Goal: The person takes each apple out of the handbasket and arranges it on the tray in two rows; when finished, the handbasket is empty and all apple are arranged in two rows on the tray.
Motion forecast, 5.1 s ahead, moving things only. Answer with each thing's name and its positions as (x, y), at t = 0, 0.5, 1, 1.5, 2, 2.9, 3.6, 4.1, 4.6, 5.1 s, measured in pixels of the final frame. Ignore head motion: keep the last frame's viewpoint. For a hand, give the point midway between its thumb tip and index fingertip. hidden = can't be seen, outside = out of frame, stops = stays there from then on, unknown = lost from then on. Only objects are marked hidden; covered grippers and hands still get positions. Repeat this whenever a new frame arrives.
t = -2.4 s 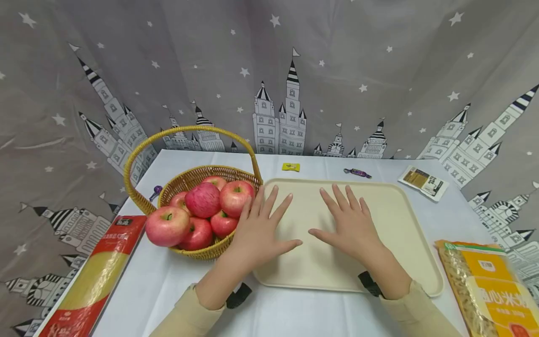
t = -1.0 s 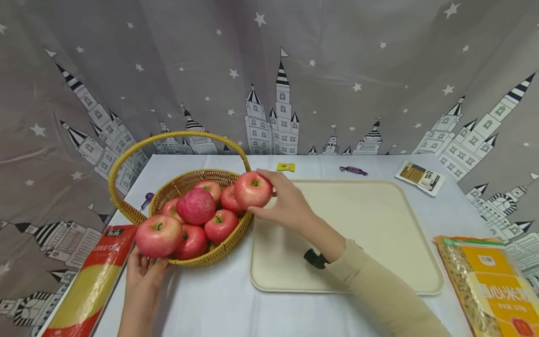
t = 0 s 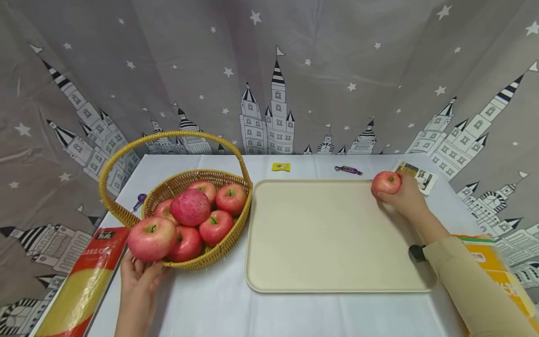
mottled dark pink apple: (190, 208) (190, 208) (190, 208) (190, 197) (287, 178) (343, 182) stops
red apple: (152, 239) (152, 239) (152, 239) (152, 239) (152, 239) (152, 239) (152, 239) (155, 238) (197, 218) (298, 180)
right hand: (375, 183) (303, 178) (193, 197) (181, 196) (277, 176) (330, 178) (253, 189) (155, 228) (185, 214) (284, 177)

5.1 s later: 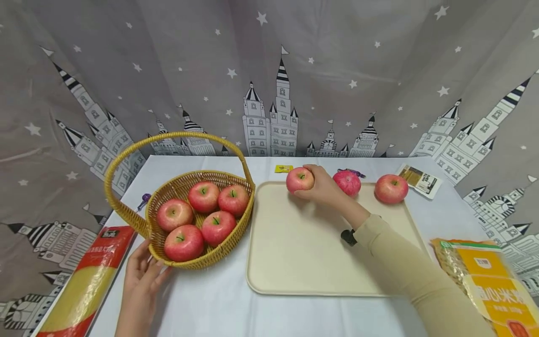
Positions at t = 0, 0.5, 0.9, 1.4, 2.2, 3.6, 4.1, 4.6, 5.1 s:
red apple: (218, 228) (218, 228) (218, 228) (211, 229) (260, 177) (260, 187) stops
red apple: (233, 200) (233, 200) (233, 200) (233, 200) (233, 200) (216, 204) (231, 195) (322, 214) (398, 229)
right hand: (286, 178) (298, 183) (273, 178) (200, 228) (251, 172) (208, 200) (227, 196) unknown

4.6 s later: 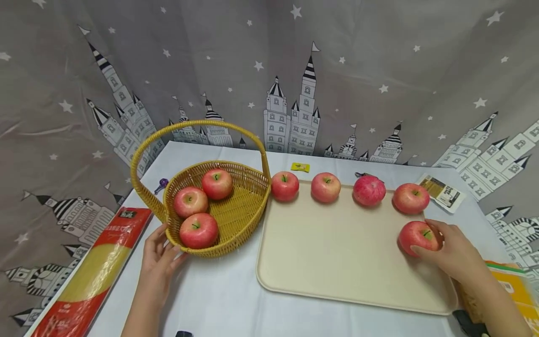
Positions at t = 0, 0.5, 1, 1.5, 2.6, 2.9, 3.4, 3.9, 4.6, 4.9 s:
red apple: (340, 219) (422, 243) (427, 244) stops
red apple: (199, 231) (199, 231) (199, 231) (196, 231) (326, 203) (372, 229) stops

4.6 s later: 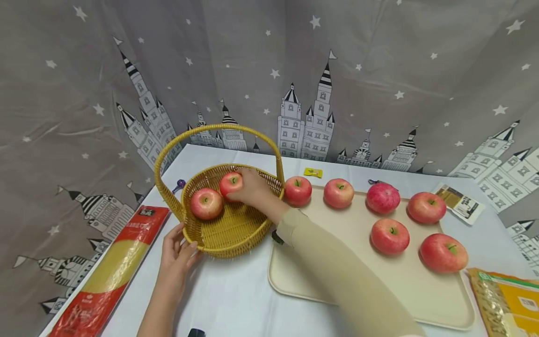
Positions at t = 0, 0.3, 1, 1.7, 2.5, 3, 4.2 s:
red apple: (232, 185) (242, 187) (339, 229) stops
red apple: (206, 204) (206, 204) (206, 204) (206, 204) (204, 203) (204, 203) (291, 224)
right hand: (223, 183) (234, 185) (328, 224) (298, 198) (194, 200) (195, 202) (279, 220)

